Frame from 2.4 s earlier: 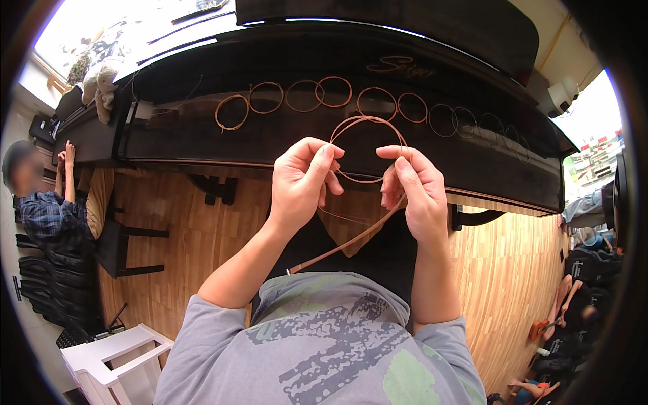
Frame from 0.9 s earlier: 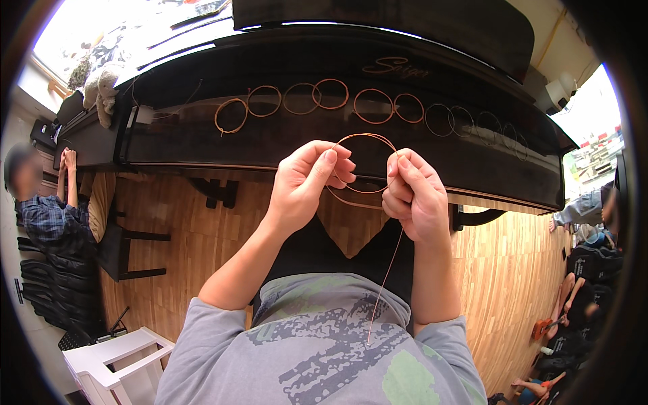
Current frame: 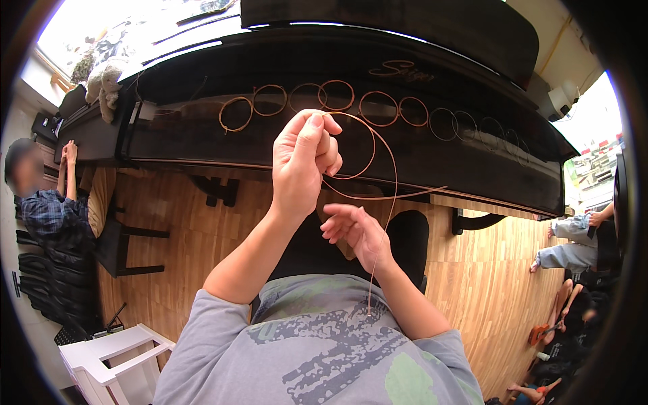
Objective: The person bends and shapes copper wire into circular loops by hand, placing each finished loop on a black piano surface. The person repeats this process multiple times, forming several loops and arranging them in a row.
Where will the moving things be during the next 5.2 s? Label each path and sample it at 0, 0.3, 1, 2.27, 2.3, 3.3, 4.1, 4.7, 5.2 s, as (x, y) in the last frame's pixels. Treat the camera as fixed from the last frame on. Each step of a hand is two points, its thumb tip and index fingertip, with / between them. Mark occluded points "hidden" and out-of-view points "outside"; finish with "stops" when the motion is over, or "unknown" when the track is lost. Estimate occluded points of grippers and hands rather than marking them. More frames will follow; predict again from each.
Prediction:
copper wire coil: (344, 147) (345, 153) (359, 163) (398, 139) (399, 138) (392, 152) (363, 176) (395, 160) (391, 162)
left hand: (314, 117)/(332, 131) (315, 121)/(332, 136) (346, 136)/(357, 150) (367, 188)/(368, 168) (371, 199)/(372, 180) (345, 150)/(334, 166) (333, 134)/(351, 139) (290, 127)/(304, 137) (353, 161)/(357, 155)
right hand: (358, 208)/(332, 202) (381, 187)/(365, 180) (389, 159)/(369, 158) (432, 130)/(422, 137) (433, 129)/(422, 137) (423, 152)/(408, 158) (386, 166)/(371, 178) (428, 154)/(413, 160) (424, 153)/(409, 163)

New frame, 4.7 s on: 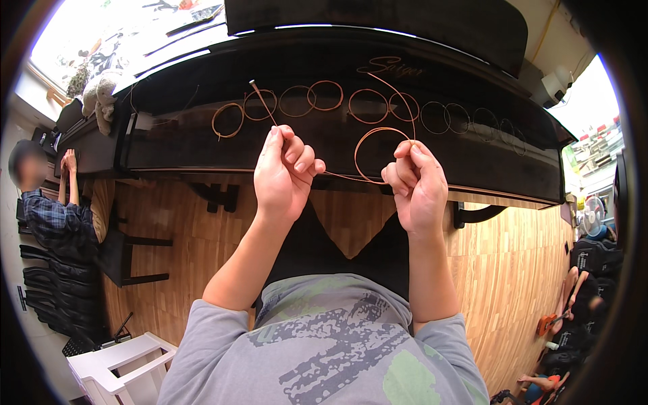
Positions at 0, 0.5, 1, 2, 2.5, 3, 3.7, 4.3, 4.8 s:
copper wire coil: (383, 156) (379, 158) (348, 185) (353, 185) (381, 157) (372, 156) (363, 153) (365, 160) (365, 163)
left hand: (278, 130)/(291, 139) (340, 160)/(345, 154) (334, 160)/(340, 154) (328, 141)/(337, 150) (281, 125)/(291, 129) (361, 180)/(365, 160) (349, 163)/(359, 162) (326, 156)/(351, 168) (330, 159)/(349, 173)
right hand: (417, 147)/(401, 155) (412, 147)/(397, 158) (368, 172)/(360, 192) (374, 168)/(359, 181) (412, 146)/(391, 145) (411, 147)/(387, 146) (395, 151)/(405, 128) (394, 145)/(391, 131) (398, 145)/(399, 127)

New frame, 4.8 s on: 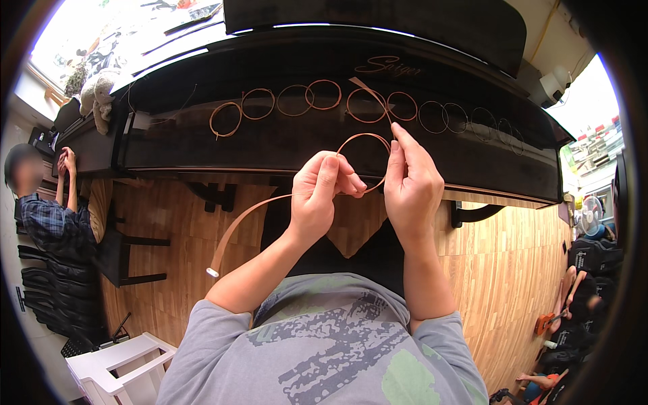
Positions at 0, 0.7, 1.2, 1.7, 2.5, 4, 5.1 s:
copper wire coil: (363, 163) (358, 163) (364, 158) (364, 160) (357, 167) (351, 168) (372, 165)
left hand: (329, 158)/(347, 172) (321, 149)/(342, 161) (305, 137)/(342, 129) (305, 137)/(346, 132) (320, 141)/(345, 133) (335, 142)/(323, 155) (297, 127)/(308, 127)
right hand: (396, 144)/(397, 127) (387, 144)/(380, 140) (402, 139)/(394, 138) (403, 139)/(394, 137) (396, 146)/(380, 141) (382, 150)/(369, 151) (403, 143)/(390, 145)

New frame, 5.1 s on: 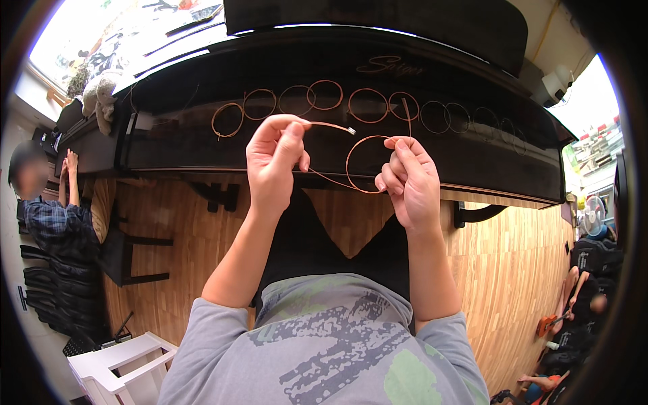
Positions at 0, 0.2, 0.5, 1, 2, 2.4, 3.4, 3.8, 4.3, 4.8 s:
copper wire coil: (373, 164) (367, 162) (352, 167) (351, 173) (371, 163) (362, 166) (359, 186) (359, 193) (360, 189) (352, 174)
left hand: (297, 126)/(308, 126) (337, 149)/(335, 147) (342, 145)/(331, 147) (347, 141)/(362, 135) (327, 153)/(321, 127) (333, 142)/(351, 134) (355, 154)/(361, 147) (360, 160)/(365, 154) (360, 161)/(368, 157) (339, 143)/(348, 140)
right hand: (403, 142)/(390, 144) (400, 141)/(387, 140) (374, 151)/(363, 155) (369, 156)/(358, 159) (397, 147)/(388, 134) (387, 146)/(378, 137) (388, 128)/(379, 119) (387, 119)/(396, 88) (421, 104)/(417, 89) (397, 155)/(398, 133)

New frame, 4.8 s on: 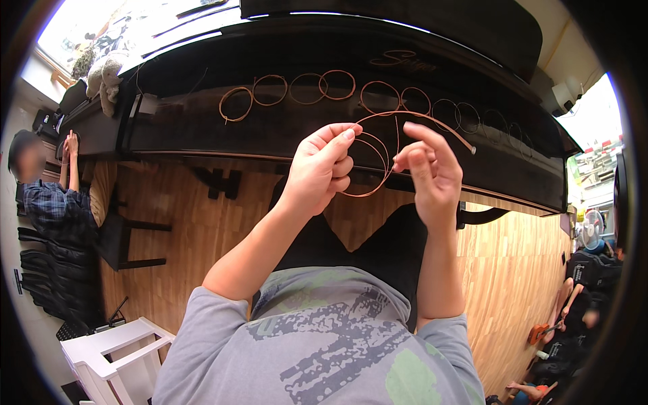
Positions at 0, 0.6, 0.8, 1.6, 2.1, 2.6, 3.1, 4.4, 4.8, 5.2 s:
copper wire coil: (361, 165) (352, 154) (349, 153) (356, 162) (360, 163) (363, 158) (352, 171) (356, 165) (359, 160) (364, 157)
left hand: (350, 133)/(358, 131) (337, 125)/(345, 123) (331, 124)/(341, 122) (339, 127)/(346, 130) (322, 120)/(331, 123) (303, 116)/(312, 120) (350, 132)/(355, 139) (347, 130)/(345, 125) (340, 131)/(354, 126) (348, 179)/(355, 165)
right hand: (408, 149)/(410, 127) (405, 144)/(414, 162) (411, 140)/(418, 160) (374, 143)/(363, 153) (380, 146)/(370, 161) (394, 144)/(388, 162) (369, 149)/(371, 169) (387, 154)/(372, 165) (383, 139)/(369, 148) (392, 133)/(376, 141)

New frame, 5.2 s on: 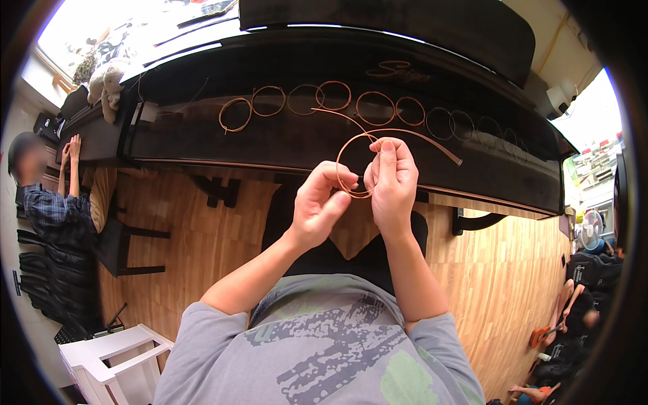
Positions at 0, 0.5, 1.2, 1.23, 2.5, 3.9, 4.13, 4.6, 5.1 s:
copper wire coil: (360, 166) (355, 161) (353, 167) (353, 167) (342, 166) (341, 168) (338, 168) (342, 169) (345, 169)
left hand: (345, 187)/(352, 173) (352, 190)/(355, 190) (334, 141)/(326, 168) (336, 141)/(327, 167) (338, 137)/(341, 142) (340, 143)/(339, 145) (334, 141)/(336, 144) (337, 143)/(339, 144) (340, 140)/(341, 144)
right hand: (388, 142)/(372, 150) (388, 142)/(373, 153) (379, 148)/(365, 164) (378, 148)/(364, 163) (396, 163)/(376, 150) (393, 185)/(374, 175) (381, 184)/(360, 188) (415, 179)/(391, 155) (366, 173)/(370, 157)

